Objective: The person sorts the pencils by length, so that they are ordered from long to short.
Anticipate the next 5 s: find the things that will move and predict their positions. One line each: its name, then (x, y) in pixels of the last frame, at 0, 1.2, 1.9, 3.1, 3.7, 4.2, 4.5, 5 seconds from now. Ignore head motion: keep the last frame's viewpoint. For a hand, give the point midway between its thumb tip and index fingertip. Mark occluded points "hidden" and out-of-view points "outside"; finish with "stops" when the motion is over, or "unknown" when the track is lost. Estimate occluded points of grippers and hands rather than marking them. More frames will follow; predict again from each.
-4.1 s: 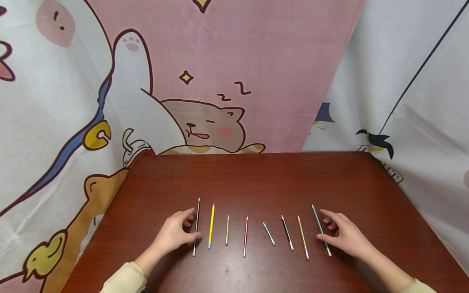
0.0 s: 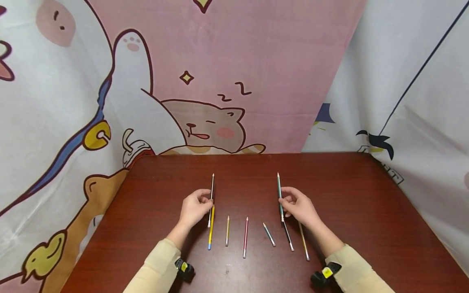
long black pencil: (211, 199) (224, 187) stops
long teal pencil: (281, 199) (248, 190) (239, 188) (237, 188) (235, 189) (232, 189) stops
left hand: (216, 198) (228, 183) stops
right hand: (285, 196) (253, 187) (245, 185) (242, 186) (240, 188) (237, 187) stops

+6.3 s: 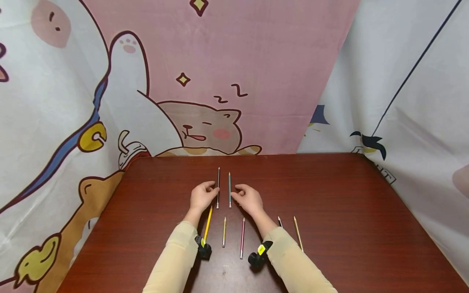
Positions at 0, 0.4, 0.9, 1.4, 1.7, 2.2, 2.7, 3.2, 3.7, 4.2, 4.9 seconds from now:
left hand: (221, 186) (219, 190) (214, 197) (213, 209) (212, 215) (211, 221) stops
right hand: (238, 190) (243, 195) (257, 198) (278, 205) (291, 212) (303, 223) (303, 229) (301, 233) (302, 233) (303, 231) (305, 229)

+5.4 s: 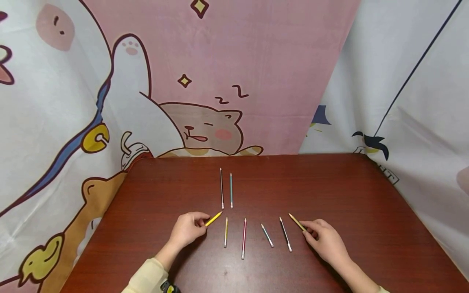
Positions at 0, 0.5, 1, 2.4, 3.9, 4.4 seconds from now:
yellow pencil with blue eraser: (207, 224) (204, 224) (207, 221) (227, 211) (241, 191) (240, 191)
yellow and black striped pencil: (304, 229) (304, 226) (307, 223) (296, 216) (283, 211) (282, 211)
left hand: (211, 224) (209, 223) (212, 218) (233, 207) (248, 188) (246, 189)
right hand: (308, 229) (309, 225) (312, 221) (301, 214) (287, 210) (287, 209)

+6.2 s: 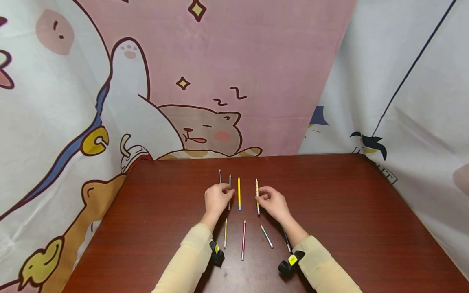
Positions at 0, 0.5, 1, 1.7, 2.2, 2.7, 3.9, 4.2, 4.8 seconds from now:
long black pencil: (221, 180) (221, 180) (221, 189) stops
yellow and black striped pencil: (258, 198) (255, 196) (253, 195) (250, 193) stops
left hand: (237, 189) (228, 193) (228, 196) (224, 195) (223, 195) (224, 195) (227, 204) (230, 206) (236, 214)
right hand: (263, 195) (261, 193) (259, 192) (255, 191) (254, 191) (253, 192) (253, 193) (256, 195) (263, 201)

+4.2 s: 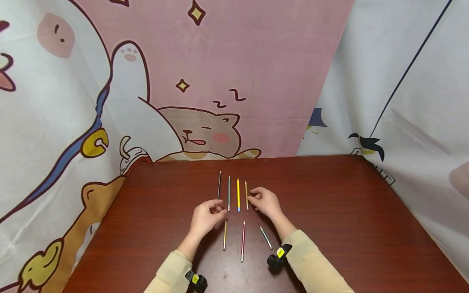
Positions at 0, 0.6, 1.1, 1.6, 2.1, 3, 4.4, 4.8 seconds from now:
left hand: (229, 208) (235, 215) (242, 223) (246, 230) (247, 234) stops
right hand: (255, 196) (262, 203) (273, 208) (287, 219) (290, 228) (287, 234) (288, 232) (290, 231)

